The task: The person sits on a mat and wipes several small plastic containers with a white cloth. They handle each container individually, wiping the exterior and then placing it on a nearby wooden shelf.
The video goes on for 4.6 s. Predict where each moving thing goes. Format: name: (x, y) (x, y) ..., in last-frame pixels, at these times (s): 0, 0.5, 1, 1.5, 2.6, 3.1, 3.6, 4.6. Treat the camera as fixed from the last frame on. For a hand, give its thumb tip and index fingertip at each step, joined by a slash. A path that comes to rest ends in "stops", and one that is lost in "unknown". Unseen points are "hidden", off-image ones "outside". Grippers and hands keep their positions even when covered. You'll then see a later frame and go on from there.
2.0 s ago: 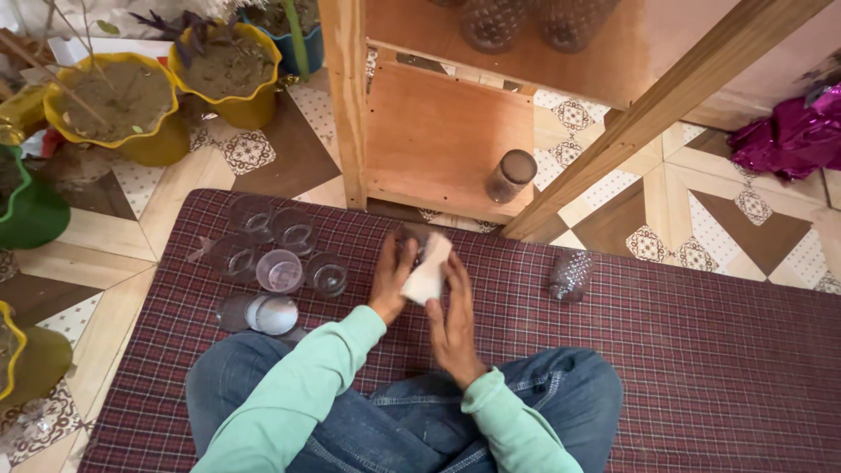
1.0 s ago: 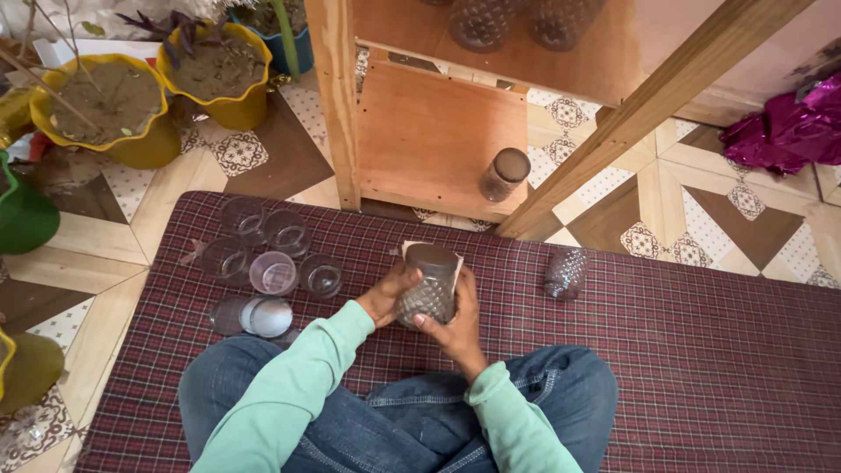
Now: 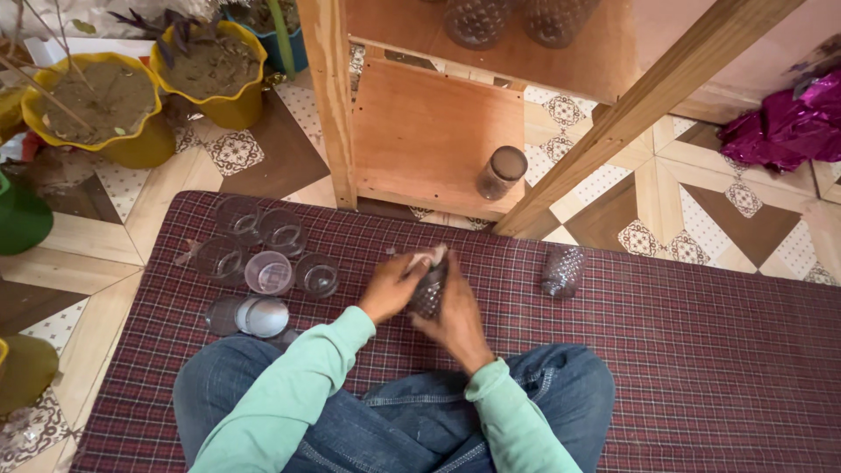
white cloth: (428, 258) (441, 275) (434, 258) (406, 299) (400, 277) (380, 247) (371, 229) (394, 261)
clear textured plastic jar: (428, 288) (430, 301) (424, 293) (426, 295) (435, 269) (464, 241) (466, 175) (461, 166)
left hand: (425, 268)/(428, 255) (435, 281)/(445, 273) (417, 256)/(435, 249) (395, 240)/(441, 267) (375, 230)/(394, 244) (366, 209)/(370, 226) (351, 194)/(360, 205) (404, 250)/(393, 233)
right hand: (415, 319)/(456, 252) (410, 324)/(439, 273) (412, 319)/(447, 255) (405, 313)/(448, 266) (416, 294)/(467, 243) (449, 260)/(504, 230) (447, 186)/(492, 158) (527, 258)/(554, 251)

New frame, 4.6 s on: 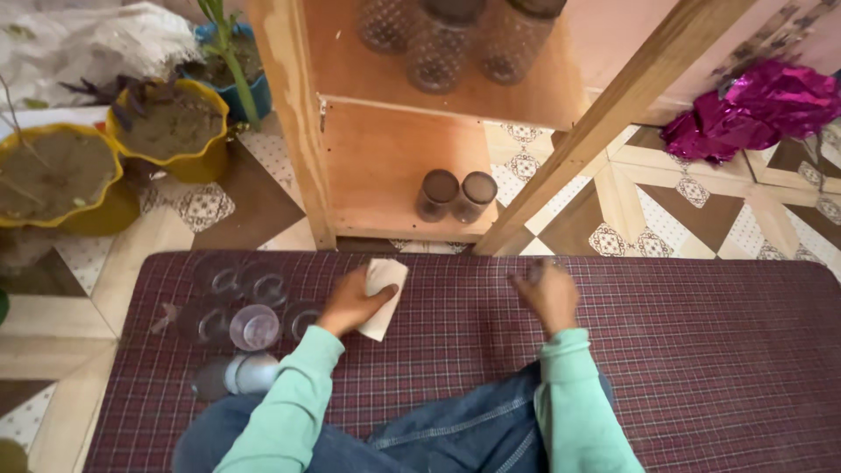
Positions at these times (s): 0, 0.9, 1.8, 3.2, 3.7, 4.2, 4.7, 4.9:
white cloth: (384, 297) (199, 281) (217, 268) (351, 293) (373, 308) (384, 326) (380, 340) (380, 341)
clear textured plastic jar: (540, 276) (400, 307) (382, 325) (388, 327) (413, 302) (410, 307) (405, 318) (405, 320)
round dark jar lid: (259, 373) hidden hidden (384, 327) (448, 304) (440, 307) (432, 319) (432, 320)
left hand: (393, 286)/(379, 269) (176, 262)/(186, 260) (197, 253)/(204, 243) (341, 282)/(333, 265) (372, 277)/(381, 284) (391, 286)/(398, 290) (392, 291)/(400, 309) (390, 292)/(398, 309)
right hand: (511, 277)/(536, 267) (408, 321)/(411, 280) (279, 396)/(266, 384) (385, 349)/(386, 301) (426, 309)/(442, 277) (436, 315)/(440, 272) (419, 334)/(429, 291) (419, 333)/(427, 292)

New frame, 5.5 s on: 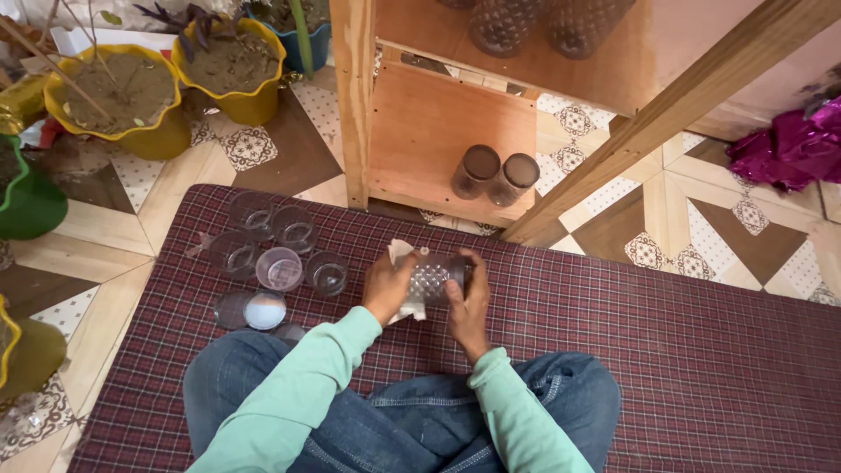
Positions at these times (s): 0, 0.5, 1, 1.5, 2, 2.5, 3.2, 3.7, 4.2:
white cloth: (405, 281) (393, 242) (438, 252) (432, 250) (437, 247) (401, 280) (414, 240) (400, 238) (408, 290)
clear textured plastic jar: (434, 277) (444, 267) (440, 280) (422, 303) (425, 285) (431, 272) (437, 266) (437, 257) (436, 266)
round dark jar lid: (461, 277) (442, 251) (429, 263) (416, 274) (422, 266) (433, 262) (438, 251) (437, 234) (433, 244)
left hand: (413, 250)/(413, 256) (387, 228)/(399, 224) (432, 269)/(447, 244) (418, 244)/(428, 259) (404, 233)/(437, 257) (395, 224)/(433, 247) (446, 282)/(434, 258) (418, 255)/(412, 248) (413, 259)/(408, 271)
right hand: (449, 281)/(464, 251) (425, 287)/(460, 253) (425, 294)/(450, 263) (420, 312)/(432, 285) (412, 307)/(445, 273) (415, 294)/(454, 252) (426, 288)/(460, 250) (439, 275)/(469, 236) (421, 283)/(455, 243)

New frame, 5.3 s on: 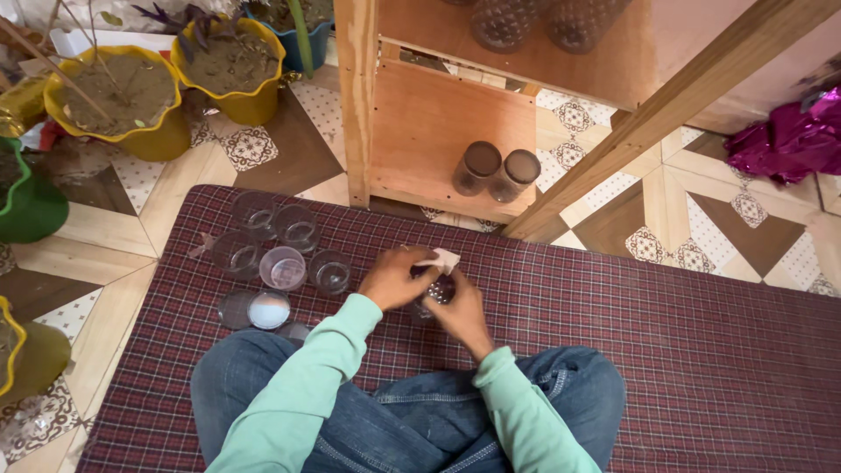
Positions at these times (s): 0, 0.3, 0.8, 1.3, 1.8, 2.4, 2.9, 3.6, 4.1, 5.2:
white cloth: (440, 260) (436, 254) (437, 250) (452, 265) (443, 259) (403, 252) (410, 238) (323, 199) (313, 191) (239, 195)
clear textured plastic jar: (432, 292) (438, 285) (444, 279) (462, 275) (435, 292) (440, 264) (442, 270) (436, 171) (437, 164) (433, 163)
clear textured plastic jar: (330, 272) (330, 272) (330, 272) (330, 272) (330, 272) (330, 272) (330, 272) (330, 272) (330, 272) (312, 311)
round dark jar lid: hidden hidden hidden hidden hidden (414, 255) (428, 209) (443, 161) (439, 151) (436, 152)
left hand: (440, 270)/(435, 257) (443, 270)/(441, 262) (427, 249)/(444, 258) (439, 277)/(452, 258) (442, 264)/(440, 256) (384, 221)/(410, 224) (406, 237)/(409, 233) (302, 188)/(308, 181) (293, 177)/(304, 171) (216, 186)/(230, 181)
right hand: (426, 298)/(440, 268) (420, 298)/(460, 247) (417, 298)/(468, 251) (435, 278)/(470, 247) (414, 303)/(444, 268) (429, 289)/(478, 252) (433, 294)/(464, 252) (418, 183)/(445, 177) (419, 184)/(445, 178) (303, 334)/(308, 314)

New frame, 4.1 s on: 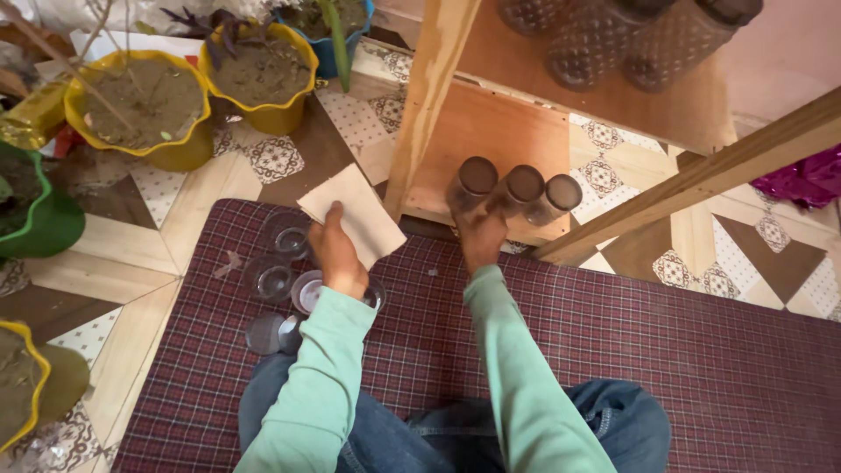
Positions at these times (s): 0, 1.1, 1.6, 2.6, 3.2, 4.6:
white cloth: (355, 217) (282, 222) (309, 224) (449, 296) (437, 284) (430, 314)
clear textured plastic jar: (373, 294) (345, 338) (410, 328) (474, 294) (478, 272) (479, 310)
round dark jar lid: (337, 370) (337, 370) (337, 370) (337, 370) (461, 348) (548, 329)
left hand: (336, 202)/(345, 195) (260, 213)/(272, 207) (293, 211)/(302, 202) (471, 332)/(447, 274) (467, 299)/(445, 252) (449, 276)/(456, 287)
right hand: (455, 208)/(482, 203) (334, 361)/(336, 338) (405, 359)/(420, 307) (469, 326)/(467, 299) (449, 363)/(453, 315) (520, 329)/(513, 284)

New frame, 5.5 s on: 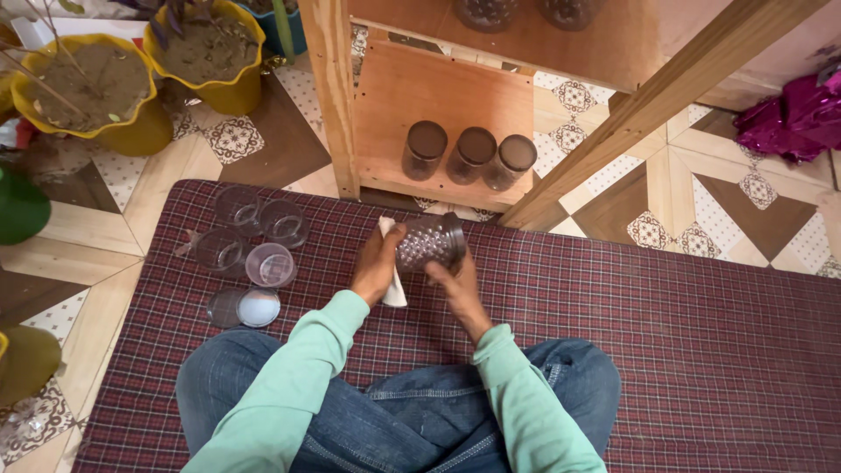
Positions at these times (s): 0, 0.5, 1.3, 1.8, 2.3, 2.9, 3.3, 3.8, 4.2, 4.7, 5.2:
white cloth: (392, 268) (381, 230) (408, 221) (403, 223) (392, 250) (388, 252) (382, 249) (389, 246) (394, 247) (397, 235) (401, 233)
round dark jar lid: (455, 238) (419, 236) (412, 236) (396, 236) (401, 230) (399, 226) (400, 219) (399, 217) (411, 214) (427, 210) (431, 209)
left hand: (400, 226)/(402, 228) (377, 218)/(382, 217) (402, 228)/(414, 222) (403, 228)/(412, 226) (411, 239)/(409, 228) (402, 229)/(404, 229) (396, 223)/(399, 231) (400, 233)/(404, 221) (422, 245)/(429, 234) (414, 240)/(418, 232) (418, 241)/(415, 235)
right hand: (434, 260)/(442, 237) (426, 273)/(454, 222) (429, 262)/(445, 240) (410, 280)/(435, 236) (423, 269)/(453, 224) (427, 265)/(445, 228) (416, 276)/(432, 242) (424, 266)/(450, 233) (408, 275)/(450, 238) (420, 265)/(455, 225) (443, 257)/(461, 219)

